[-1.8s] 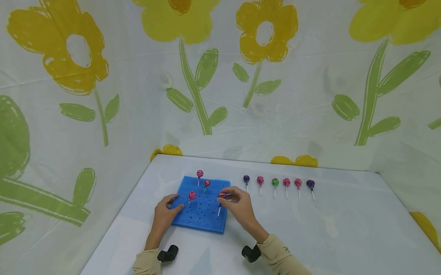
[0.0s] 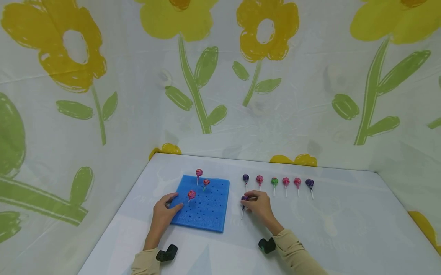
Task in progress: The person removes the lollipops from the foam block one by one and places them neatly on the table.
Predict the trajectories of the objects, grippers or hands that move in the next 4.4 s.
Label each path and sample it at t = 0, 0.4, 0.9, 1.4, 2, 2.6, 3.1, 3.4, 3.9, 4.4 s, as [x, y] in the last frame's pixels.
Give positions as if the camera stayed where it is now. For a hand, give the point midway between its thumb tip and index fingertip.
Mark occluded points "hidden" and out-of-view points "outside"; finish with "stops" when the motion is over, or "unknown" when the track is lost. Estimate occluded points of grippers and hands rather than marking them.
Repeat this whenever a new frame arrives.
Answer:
lollipop with green stick: [206, 182] [206, 182] [206, 182] [206, 182] [206, 182] [206, 182] [204, 184] [204, 183] [208, 178] [216, 178]
right hand: [241, 199] [241, 199] [241, 196] [235, 190] [220, 184] [205, 182] [200, 184] [200, 184] [204, 178] [212, 178]

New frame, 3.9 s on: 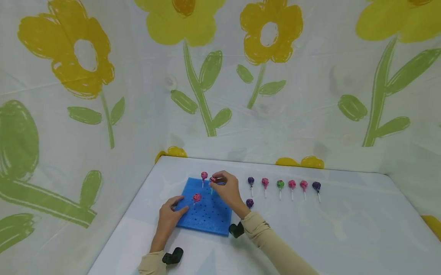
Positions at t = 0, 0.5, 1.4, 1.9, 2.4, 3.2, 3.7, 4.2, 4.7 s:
lollipop with green stick: [213, 180] [221, 180] [235, 184] [248, 186] [257, 192] [266, 200] [266, 203] stops
right hand: [209, 180] [217, 180] [232, 184] [245, 187] [254, 192] [262, 200] [262, 203] stops

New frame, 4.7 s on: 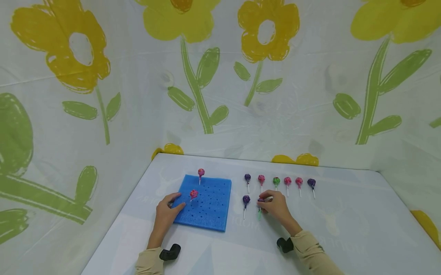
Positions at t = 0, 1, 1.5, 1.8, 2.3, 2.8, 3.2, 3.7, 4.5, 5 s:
right hand: [257, 201] [256, 191] [245, 184] [236, 179] [217, 174] [204, 172] [196, 173] [197, 175] [197, 167] [206, 171]

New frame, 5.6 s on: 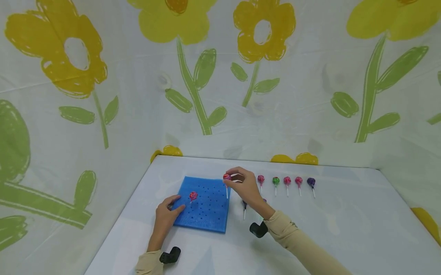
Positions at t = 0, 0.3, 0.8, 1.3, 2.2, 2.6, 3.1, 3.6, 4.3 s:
pink lollipop: [227, 177] [236, 179] [251, 183] [262, 189] [278, 200] [279, 203] stops
right hand: [224, 178] [233, 179] [248, 183] [259, 187] [275, 199] stops

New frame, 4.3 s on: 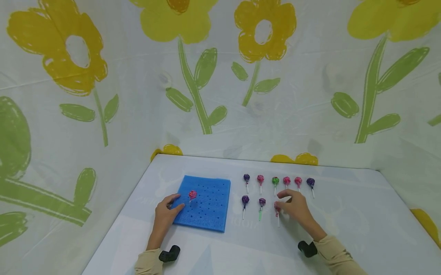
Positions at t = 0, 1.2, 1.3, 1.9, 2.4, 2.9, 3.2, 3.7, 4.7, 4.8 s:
pink lollipop: [192, 194] [192, 194] [192, 194] [192, 194] [192, 195] [186, 196] [187, 194] [198, 186] [225, 186] [228, 187]
right hand: [276, 201] [224, 187] [220, 188] [201, 192] [190, 193] [182, 197] [184, 194] [194, 186] [221, 187] [224, 187]

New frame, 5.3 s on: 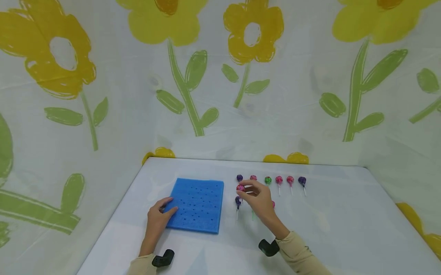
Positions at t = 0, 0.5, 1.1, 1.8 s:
pink lollipop: [240, 189] [257, 190] [271, 194] hidden
right hand: [237, 188] [254, 190] [269, 192] unknown

